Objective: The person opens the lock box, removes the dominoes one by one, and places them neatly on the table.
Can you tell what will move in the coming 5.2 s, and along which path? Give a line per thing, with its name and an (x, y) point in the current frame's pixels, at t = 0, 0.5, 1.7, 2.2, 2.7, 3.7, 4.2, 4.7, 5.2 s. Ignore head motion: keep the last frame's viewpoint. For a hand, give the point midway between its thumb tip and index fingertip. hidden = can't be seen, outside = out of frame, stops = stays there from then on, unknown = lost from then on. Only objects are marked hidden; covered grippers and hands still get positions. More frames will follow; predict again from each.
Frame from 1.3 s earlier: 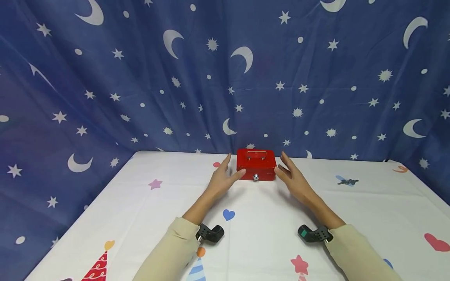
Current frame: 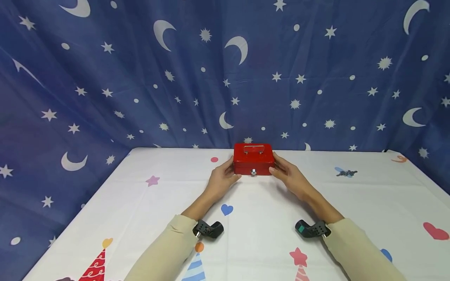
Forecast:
red metal lock box: (254, 159) (254, 161) (250, 168) (250, 172) (251, 176) stops
left hand: (236, 165) (234, 165) (233, 167) (233, 171) (232, 176) stops
right hand: (270, 161) (270, 163) (271, 165) (271, 170) (272, 176) (272, 178) stops

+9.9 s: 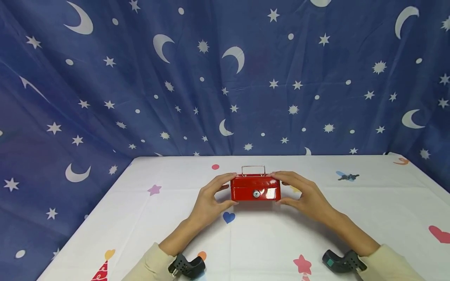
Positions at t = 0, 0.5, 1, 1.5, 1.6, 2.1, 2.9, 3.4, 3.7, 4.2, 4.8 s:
right hand: (274, 190) (275, 189) (276, 187) (277, 187) (277, 186) (281, 183) (343, 166) (348, 177) stops

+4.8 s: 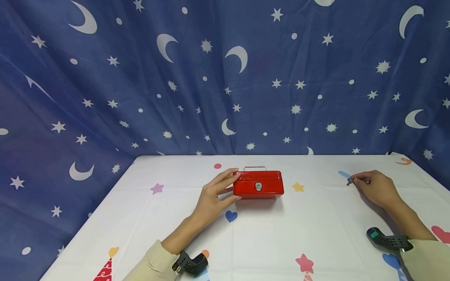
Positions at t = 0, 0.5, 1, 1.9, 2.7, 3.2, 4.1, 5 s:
small keys on a ring: (356, 180) (357, 180) (356, 182) (356, 183) (355, 185) (354, 181) (333, 163) (306, 163)
right hand: (353, 180) (351, 180) (353, 183) (355, 184) (356, 187) (352, 183) (332, 160) (306, 165)

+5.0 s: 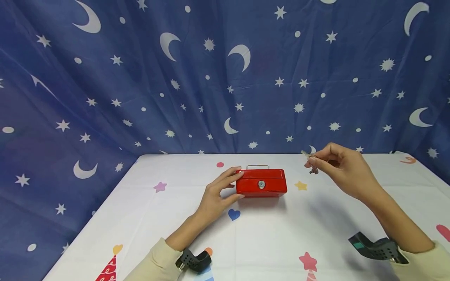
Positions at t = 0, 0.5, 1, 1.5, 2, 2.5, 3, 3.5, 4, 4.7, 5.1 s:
small keys on a ring: (310, 161) (289, 164) (285, 179) (276, 187) (273, 190) (273, 190) (267, 191) stops
right hand: (310, 163) (291, 168) (282, 179) (275, 187) (270, 187) (268, 187) (263, 182) stops

